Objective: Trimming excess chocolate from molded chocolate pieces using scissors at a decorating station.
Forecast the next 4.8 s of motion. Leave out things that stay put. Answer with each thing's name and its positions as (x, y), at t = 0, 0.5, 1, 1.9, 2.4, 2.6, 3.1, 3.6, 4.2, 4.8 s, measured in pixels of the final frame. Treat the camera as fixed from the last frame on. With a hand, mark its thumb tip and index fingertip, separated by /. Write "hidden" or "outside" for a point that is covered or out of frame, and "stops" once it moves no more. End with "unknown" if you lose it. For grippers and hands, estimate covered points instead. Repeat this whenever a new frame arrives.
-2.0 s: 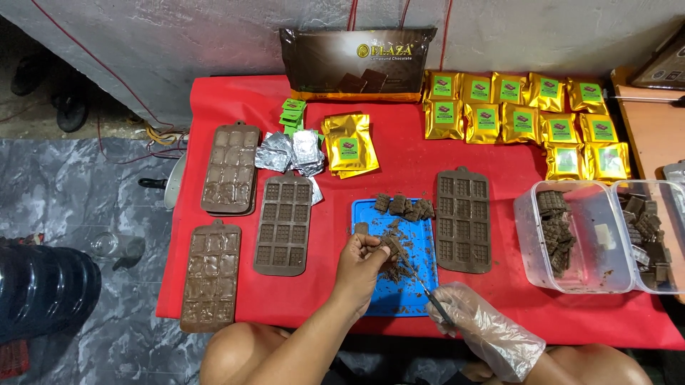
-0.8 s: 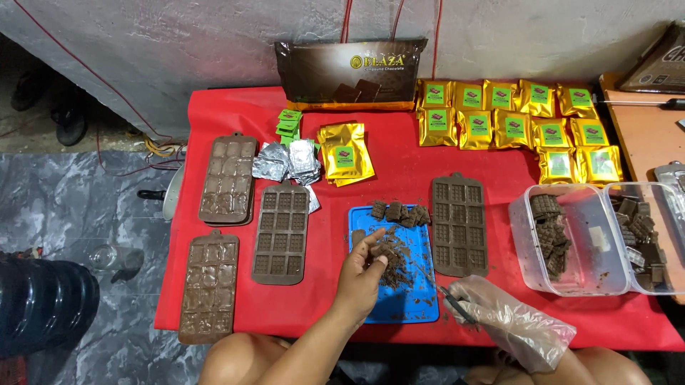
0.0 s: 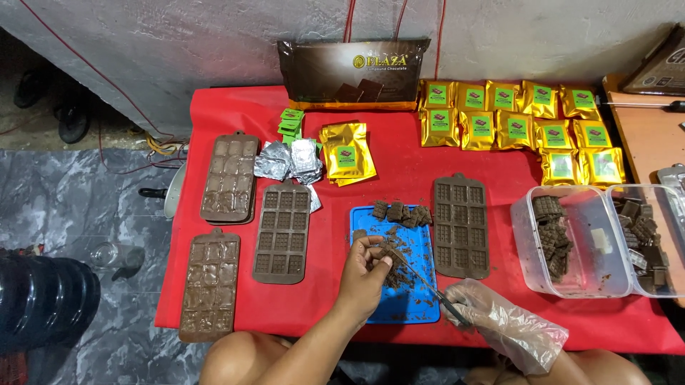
black-handled scissors: (436, 292) (436, 291) (433, 292) (445, 287) (441, 289) (442, 288) (442, 291) (451, 285) (444, 290) (444, 291)
right hand: (442, 323)/(454, 333) (430, 320)/(439, 326) (426, 322)/(431, 326) (462, 306)/(474, 312) (467, 306)/(470, 310) (470, 305)/(466, 304) (461, 307)/(467, 315) (476, 305)/(474, 306) (467, 306)/(465, 300) (458, 309)/(478, 307)

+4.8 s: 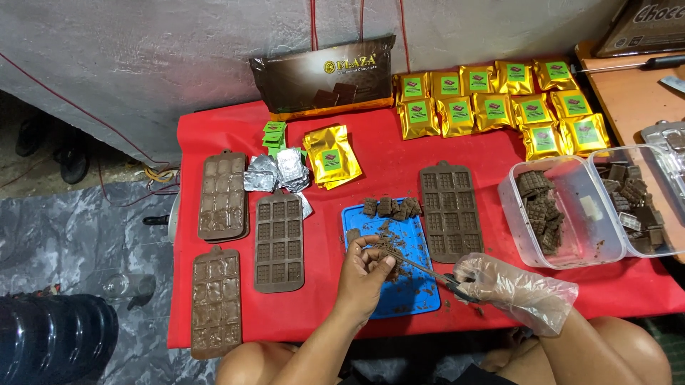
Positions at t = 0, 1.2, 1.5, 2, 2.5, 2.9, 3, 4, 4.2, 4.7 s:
black-handled scissors: (437, 276) (441, 271) (439, 274) (438, 276) (436, 275) (432, 259) (432, 258) (419, 266) (406, 262) (422, 261)
molded chocolate square: (379, 253) (376, 253) (378, 255) (380, 255) (380, 254) (381, 252) (380, 252) (400, 262) (393, 244) (369, 208)
left hand: (391, 259)/(378, 241) (386, 260)/(375, 234) (389, 261)/(377, 238) (390, 263)/(379, 239) (390, 261)/(378, 240) (387, 258)/(374, 242) (386, 258)/(377, 249) (399, 268)/(404, 261) (385, 257)/(377, 242) (397, 299)/(400, 281)
right hand: (452, 292)/(471, 287) (458, 286)/(471, 286) (464, 288)/(459, 274) (458, 292)/(461, 287) (456, 291)/(464, 289) (455, 280)/(468, 278) (458, 278)/(467, 262) (407, 275)/(409, 249) (389, 248)/(385, 236) (363, 209)/(364, 201)

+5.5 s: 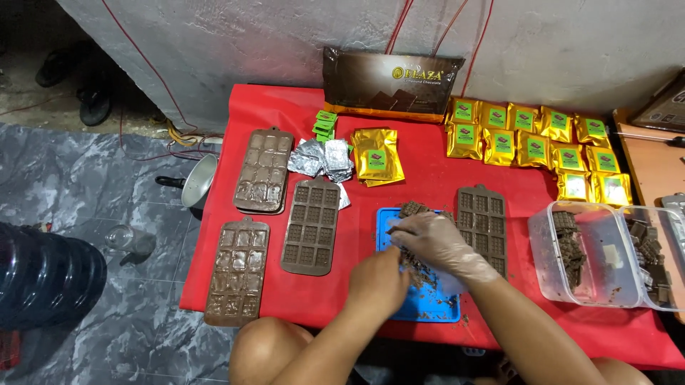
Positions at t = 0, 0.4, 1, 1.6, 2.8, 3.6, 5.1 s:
molded chocolate square: (392, 231) (419, 252) (399, 249) hidden hidden (406, 268) hidden
left hand: (407, 270)/(396, 264) (412, 257)/(414, 253) (406, 258)/(408, 246) (430, 311)/(446, 281) (416, 299)/(427, 256) (423, 278)/(420, 262) (427, 291)/(433, 253)
right hand: (392, 236)/(390, 230) (423, 254)/(418, 253) (491, 305)/(499, 283) (521, 305)/(521, 306) (486, 302)/(509, 284) (486, 298)/(506, 287) (490, 298)/(511, 277)

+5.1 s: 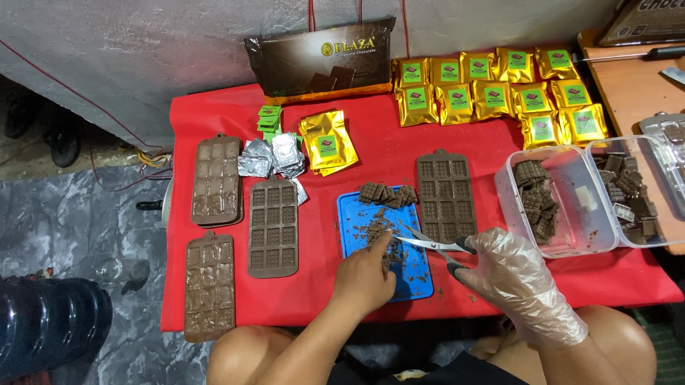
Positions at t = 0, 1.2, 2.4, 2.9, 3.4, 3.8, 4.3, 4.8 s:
black-handled scissors: (435, 246) (429, 269) (430, 268) (430, 267) (429, 266) (428, 265) (428, 268) (426, 270)
left hand: (384, 275)/(388, 233) (379, 243)/(379, 232) (379, 243)/(379, 232) (379, 244)/(381, 233) (387, 248)/(383, 235) (387, 251)/(380, 235) (377, 240)/(377, 232) (383, 244)/(380, 235)
right hand: (455, 267)/(473, 242) (435, 291)/(448, 301) (452, 284)/(456, 289) (453, 284)/(455, 289) (434, 281)/(450, 292) (436, 284)/(451, 289) (436, 293)/(453, 290) (432, 291)/(440, 296)

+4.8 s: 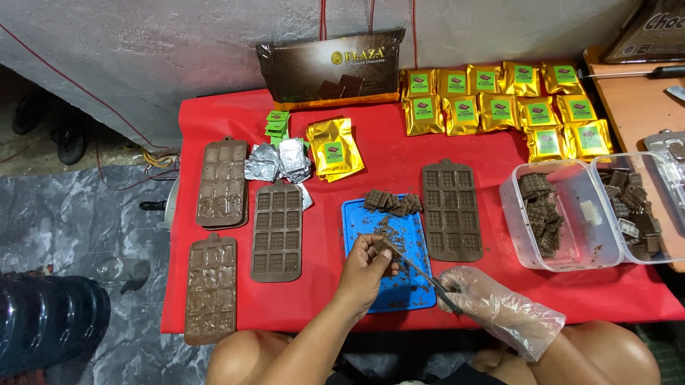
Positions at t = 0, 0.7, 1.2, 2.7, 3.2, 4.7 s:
black-handled scissors: (431, 280) (430, 279) (436, 270) (444, 275) stops
molded chocolate square: (379, 247) (385, 250) (383, 244) (392, 254) stops
left hand: (388, 252)/(386, 244) (391, 254)/(388, 245) (390, 251)/(387, 247) (400, 262)/(399, 265) (401, 262)/(395, 268) (399, 259)/(397, 260)
right hand: (438, 301)/(446, 306) (439, 299)/(446, 307) (443, 294)/(465, 290) (467, 294)/(480, 294) (464, 294)/(472, 294) (458, 295)/(469, 297)

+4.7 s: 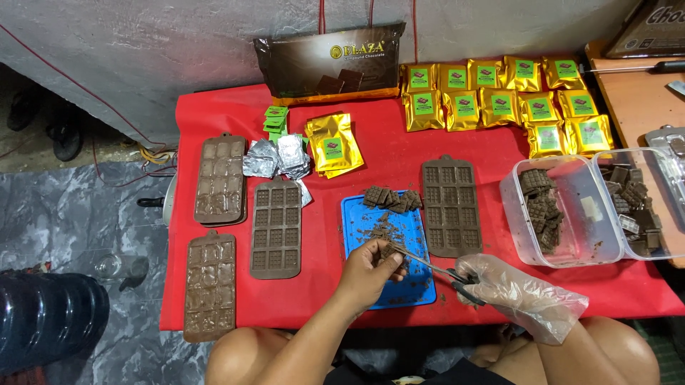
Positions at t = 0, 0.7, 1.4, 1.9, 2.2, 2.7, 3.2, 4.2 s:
black-handled scissors: (443, 272) (442, 270) (440, 272) (436, 249) (433, 253) (432, 253) (428, 257) (428, 260)
left hand: (399, 256)/(396, 257) (401, 258)/(396, 260) (403, 262)/(399, 264) (397, 264)/(390, 239) (403, 284)/(417, 249) (392, 277)/(400, 242) (395, 281)/(408, 250) (394, 279)/(396, 247)
right hand: (458, 293)/(469, 294) (460, 293)/(477, 292) (458, 292)/(472, 286) (457, 278)/(473, 265) (456, 272)/(471, 263) (459, 273)/(474, 258) (448, 277)/(457, 257) (451, 281)/(454, 252)

